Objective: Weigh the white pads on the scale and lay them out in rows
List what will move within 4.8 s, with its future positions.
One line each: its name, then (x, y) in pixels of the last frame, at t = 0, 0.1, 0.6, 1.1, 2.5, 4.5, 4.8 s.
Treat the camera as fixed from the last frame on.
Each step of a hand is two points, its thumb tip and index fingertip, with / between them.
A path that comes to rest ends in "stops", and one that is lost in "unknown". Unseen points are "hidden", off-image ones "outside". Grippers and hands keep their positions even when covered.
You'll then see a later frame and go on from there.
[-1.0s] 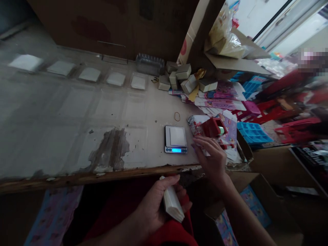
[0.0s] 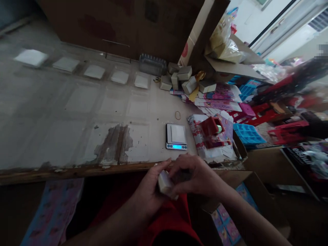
thick stack of white pads: (167, 186) (166, 184) (171, 185) (171, 182) (171, 189) hidden outside
small stack of white pads: (178, 133) (178, 133) (178, 133) (178, 133) (178, 133) outside outside
right hand: (173, 195)/(172, 179) (171, 203)/(170, 183) (181, 181)/(178, 173) (180, 164)/(176, 161) (195, 138)/(196, 131) outside outside

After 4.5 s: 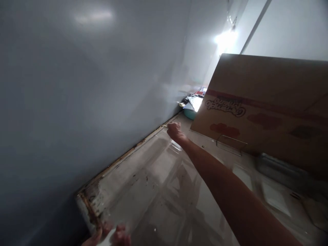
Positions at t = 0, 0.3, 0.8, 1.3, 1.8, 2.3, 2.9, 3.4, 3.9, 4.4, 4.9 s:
right hand: (165, 127)/(167, 124) (170, 136)/(172, 133) unknown

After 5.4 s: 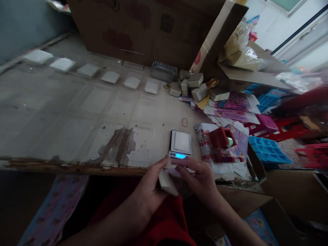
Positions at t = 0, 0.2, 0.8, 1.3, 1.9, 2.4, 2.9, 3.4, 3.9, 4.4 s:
thick stack of white pads: (167, 182) (168, 182) (172, 194) (171, 198) (166, 187) (168, 190) (170, 191) (168, 190) (170, 199) (167, 198)
thin white pad: (174, 172) (186, 144) hidden hidden hidden hidden hidden hidden hidden hidden
left hand: (170, 156)/(176, 158) (171, 157)/(170, 161) (178, 170)/(175, 171) (179, 174)/(176, 174) (174, 162)/(179, 165) (174, 164)/(176, 170) (173, 163)/(177, 166) (171, 164)/(169, 171) (176, 170)/(174, 178) (173, 168)/(172, 175)
right hand: (179, 166)/(174, 162) (196, 144)/(193, 140) (196, 150)/(193, 146) (192, 148)/(191, 143) (171, 194)/(171, 180) (175, 196)/(172, 182) (185, 171)/(183, 172) (184, 151)/(183, 147) (191, 147)/(192, 141) (185, 145)/(184, 143)

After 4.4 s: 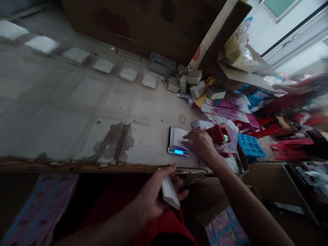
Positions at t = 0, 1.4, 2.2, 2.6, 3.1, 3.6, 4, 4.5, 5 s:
thick stack of white pads: (170, 193) (171, 193) (158, 184) (146, 191) outside outside outside (84, 146) hidden
small stack of white pads: (180, 137) (180, 137) (179, 134) (180, 129) (46, 44) outside outside stops
left hand: (175, 165)/(174, 171) (180, 171)/(179, 172) (171, 170)/(166, 165) (154, 172)/(152, 164) outside outside outside (79, 112)/(83, 124) unknown
right hand: (184, 141)/(183, 140) (201, 153)/(199, 150) (183, 146)/(179, 142) (184, 136)/(183, 135) (33, 37)/(46, 46) unknown

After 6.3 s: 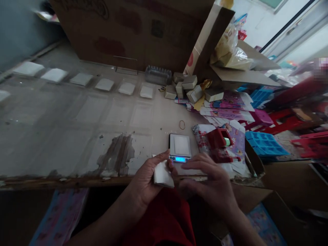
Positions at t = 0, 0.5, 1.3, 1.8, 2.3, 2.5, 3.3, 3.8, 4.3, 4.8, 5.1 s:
thick stack of white pads: (163, 174) (167, 175) (176, 190) (177, 195) (175, 194) (176, 194) (177, 201) (174, 198) (171, 192) (171, 199) (171, 203)
thin white pad: hidden hidden hidden hidden hidden hidden (184, 187) (188, 159) hidden hidden hidden
left hand: (171, 152)/(170, 155) (177, 154)/(180, 153) (180, 164)/(183, 170) (181, 170)/(176, 178) (181, 169)/(182, 176) (180, 168)/(183, 175) (181, 170)/(184, 176) (176, 169)/(178, 177) (176, 167)/(173, 175) (177, 171)/(173, 184) (178, 175)/(173, 188)
right hand: (182, 178)/(184, 167) (172, 185)/(173, 173) (187, 191)/(185, 180) (186, 203)/(185, 188) (184, 203)/(181, 186) (189, 199)/(183, 182) (189, 183)/(184, 181) (197, 155)/(193, 154) (191, 157)/(187, 150) (173, 220)/(177, 194) (173, 225)/(175, 201)

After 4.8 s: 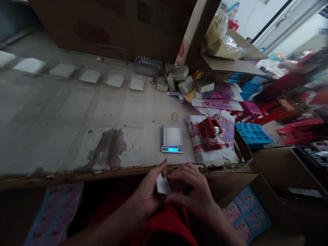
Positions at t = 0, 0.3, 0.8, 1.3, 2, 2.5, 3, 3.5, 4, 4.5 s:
thick stack of white pads: (163, 185) (162, 190) (163, 192) (164, 187) (163, 192) (164, 189) (160, 186) (162, 204) (159, 192) (157, 185)
left hand: (168, 160)/(165, 171) (170, 164)/(164, 175) (166, 164)/(163, 176) (166, 161)/(164, 174) (167, 164)/(163, 180) (165, 159)/(170, 166) (166, 163)/(164, 168) (171, 175)/(170, 179) (170, 172)/(168, 174) (166, 162)/(165, 170)
right hand: (164, 204)/(168, 181) (164, 208)/(166, 187) (171, 195)/(171, 184) (172, 192)/(171, 182) (167, 202)/(168, 193) (185, 161)/(187, 165) (175, 146)/(173, 144) (189, 145)/(186, 141) (183, 142)/(181, 137) (157, 210)/(161, 185)

